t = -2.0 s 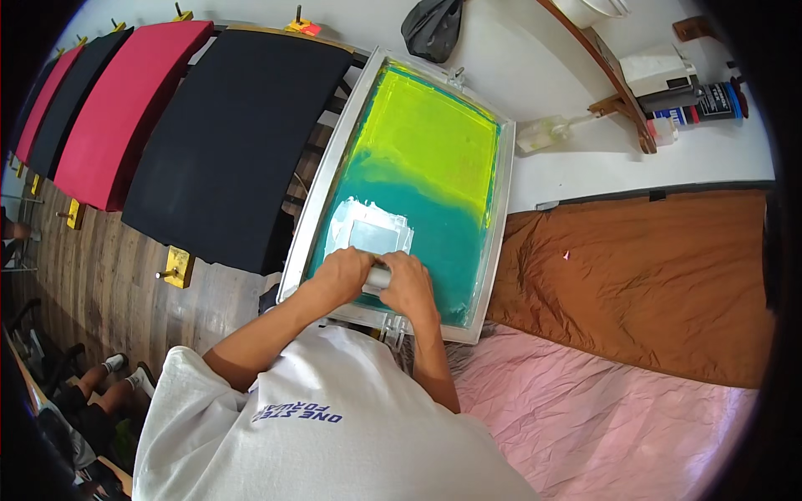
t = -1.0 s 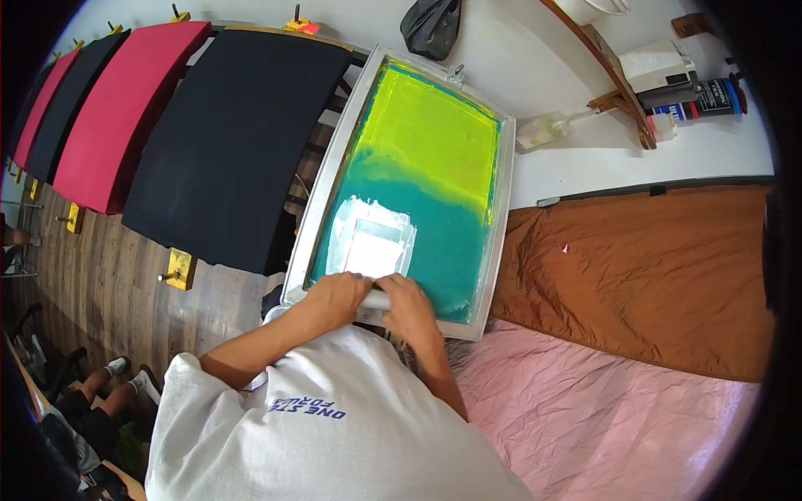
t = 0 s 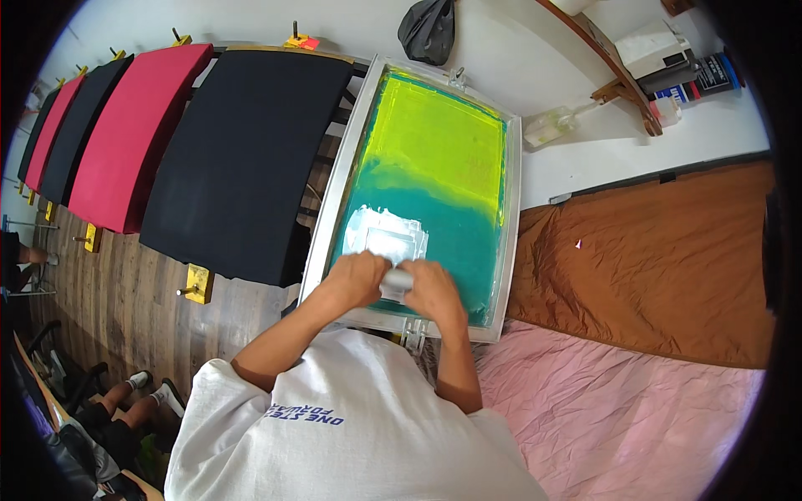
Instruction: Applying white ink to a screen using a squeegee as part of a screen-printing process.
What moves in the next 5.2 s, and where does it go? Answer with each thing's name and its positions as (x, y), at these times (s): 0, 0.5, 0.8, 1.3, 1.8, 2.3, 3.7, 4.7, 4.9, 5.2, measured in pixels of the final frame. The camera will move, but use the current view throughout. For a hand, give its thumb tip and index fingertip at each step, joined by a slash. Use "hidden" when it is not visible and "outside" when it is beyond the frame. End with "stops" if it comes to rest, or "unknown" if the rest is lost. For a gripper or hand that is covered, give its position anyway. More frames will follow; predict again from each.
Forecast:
metal-handled squeegee: (397, 278) (379, 303) (390, 255) (381, 269) (376, 296) (379, 268) (386, 250) (390, 279) (388, 286) (386, 295)
left hand: (370, 281)/(382, 271) (354, 314)/(376, 289) (367, 257)/(389, 244) (361, 267)/(384, 255) (353, 296)/(377, 284) (356, 273)/(381, 257) (364, 254)/(377, 244) (364, 277)/(380, 267) (360, 286)/(376, 275) (358, 300)/(374, 286)
right hand: (413, 287)/(403, 271) (396, 317)/(386, 295) (407, 258)/(400, 248) (399, 279)/(393, 260) (395, 309)/(389, 288) (396, 277)/(387, 258) (401, 268)/(395, 250) (414, 326)/(436, 317) (413, 336)/(404, 339) (414, 335)/(400, 338)

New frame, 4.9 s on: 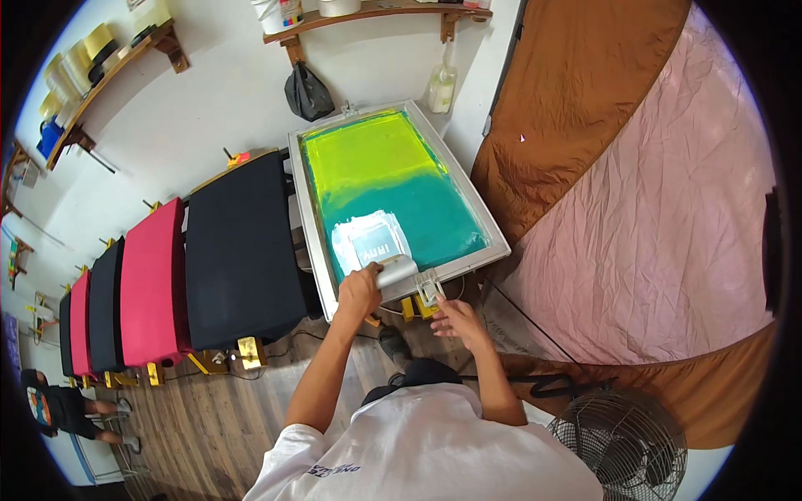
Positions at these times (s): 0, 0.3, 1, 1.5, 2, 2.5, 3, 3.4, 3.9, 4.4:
left hand: (372, 285)/(378, 270) (375, 295)/(380, 276) (369, 308)/(379, 278) (369, 305)/(377, 276) (373, 305)/(377, 273) (374, 301)/(379, 273) (375, 304)/(380, 273) (377, 309)/(380, 274) (374, 304)/(380, 271) (373, 302)/(377, 270)

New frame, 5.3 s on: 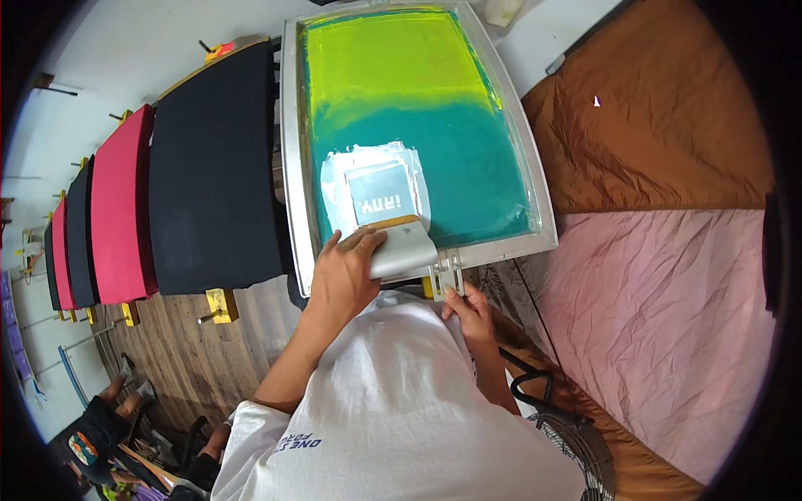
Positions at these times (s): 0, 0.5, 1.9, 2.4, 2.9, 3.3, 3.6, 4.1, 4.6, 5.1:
metal-handled squeegee: (397, 247) (399, 244) (395, 238) (376, 185) (390, 248) (384, 193) (400, 251) (392, 197) (388, 179) (381, 186)
left hand: (369, 270)/(380, 233) (374, 269)/(384, 232) (371, 252)/(383, 228) (360, 199)/(372, 179) (361, 257)/(382, 228) (359, 205)/(376, 182) (373, 265)/(388, 235) (367, 215)/(381, 190) (359, 194)/(368, 180) (356, 196)/(371, 177)
right hand: (446, 289)/(442, 297) (450, 287)/(443, 293) (418, 254)/(411, 217) (408, 188)/(398, 178) (419, 245)/(401, 230) (414, 196)/(399, 180) (431, 254)/(410, 232) (422, 204)/(400, 182) (414, 186)/(394, 172) (412, 188)/(394, 174)

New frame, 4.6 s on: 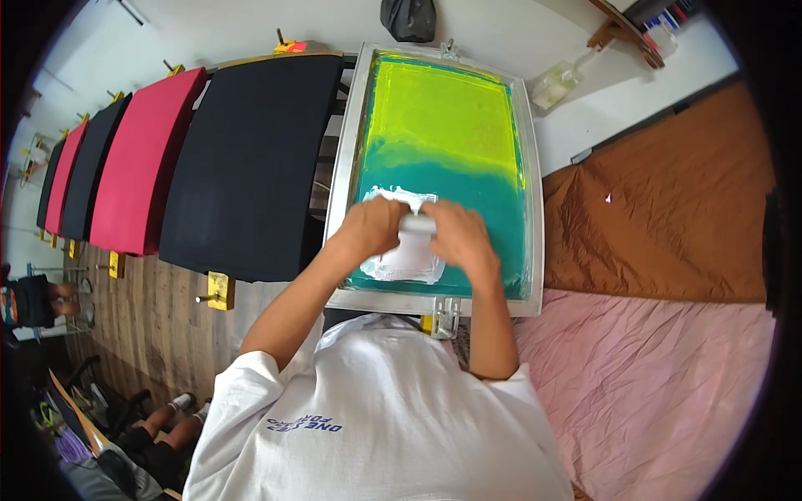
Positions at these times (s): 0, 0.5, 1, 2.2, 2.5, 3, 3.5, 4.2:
metal-handled squeegee: (417, 224) (408, 228) (402, 280) (394, 256) (387, 267) (389, 215) (391, 246) (396, 278)
left hand: (389, 230)/(399, 220) (384, 230)/(401, 217) (377, 282)/(398, 264) (369, 260)/(392, 241) (368, 272)/(386, 253) (372, 219)/(389, 205) (369, 250)/(392, 232) unknown
right hand: (438, 236)/(425, 219) (434, 237)/(422, 221) (426, 290)/(416, 270) (413, 265)/(407, 246) (410, 273)/(404, 260) (413, 228)/(408, 217) (412, 249)/(411, 241) (418, 287)/(414, 275)

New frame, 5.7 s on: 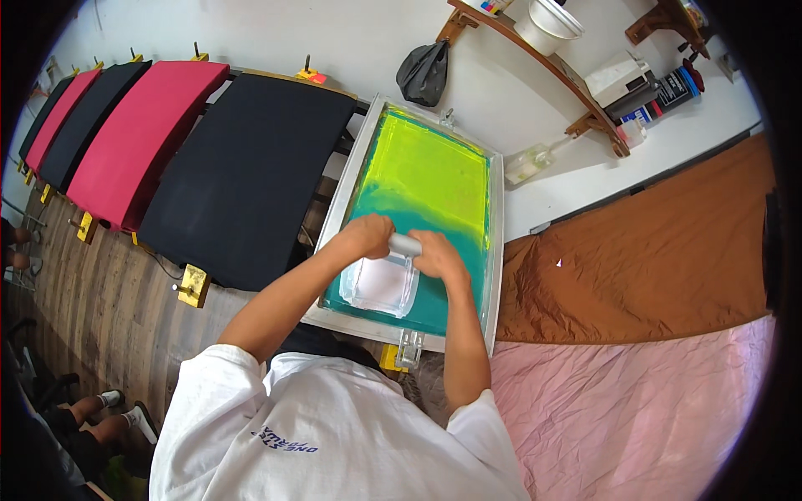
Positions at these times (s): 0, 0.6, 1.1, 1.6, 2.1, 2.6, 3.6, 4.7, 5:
metal-handled squeegee: (403, 245) (398, 248) (400, 249) (398, 262) (391, 284) (377, 302) (366, 325) stops
left hand: (378, 247)/(383, 242) (374, 244)/(382, 240) (376, 248)/(382, 242) (374, 262)/(381, 256) (366, 283)/(377, 275) (353, 313)/(374, 291) (300, 268)/(286, 261) (312, 260)/(300, 280) (312, 259)/(302, 279)
right hand: (417, 259)/(407, 243) (413, 261)/(402, 244) (412, 264)/(400, 244) (411, 279)/(400, 259) (404, 299)/(394, 278) (398, 325)/(392, 291) (472, 321)/(489, 321) (479, 326)/(488, 319) (481, 323)/(488, 317)

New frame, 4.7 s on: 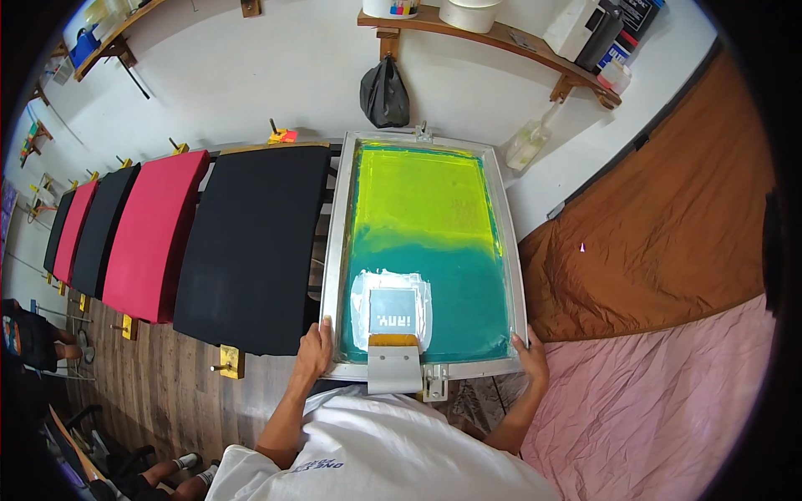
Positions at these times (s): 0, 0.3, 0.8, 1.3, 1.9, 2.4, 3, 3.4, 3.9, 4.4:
metal-handled squeegee: (393, 363) (393, 363) (393, 363) (393, 363) (393, 363) (393, 363) (393, 363) (393, 363) (393, 363) (244, 332)
aluminium-framed green printing screen: (424, 248) (422, 247) (425, 246) (408, 260) (261, 254) (244, 235) (249, 238) (252, 241) (252, 243) (227, 249)
left hand: (325, 318)/(324, 336) (326, 317)/(325, 335) (327, 320)/(331, 337) (288, 325)/(298, 341) (170, 304)/(189, 312) (164, 284)/(180, 303) (171, 287)/(183, 305) (177, 290)/(187, 308) (180, 291)/(190, 301) (204, 371)/(200, 331)
right hand: (513, 336)/(523, 324) (514, 334)/(522, 323) (538, 322)/(528, 338) (540, 365)/(528, 381) (396, 361)/(408, 370) (362, 316)/(374, 331) (365, 320)/(374, 329) (364, 323)/(372, 329) (364, 322)/(376, 328) (219, 368)/(212, 332)

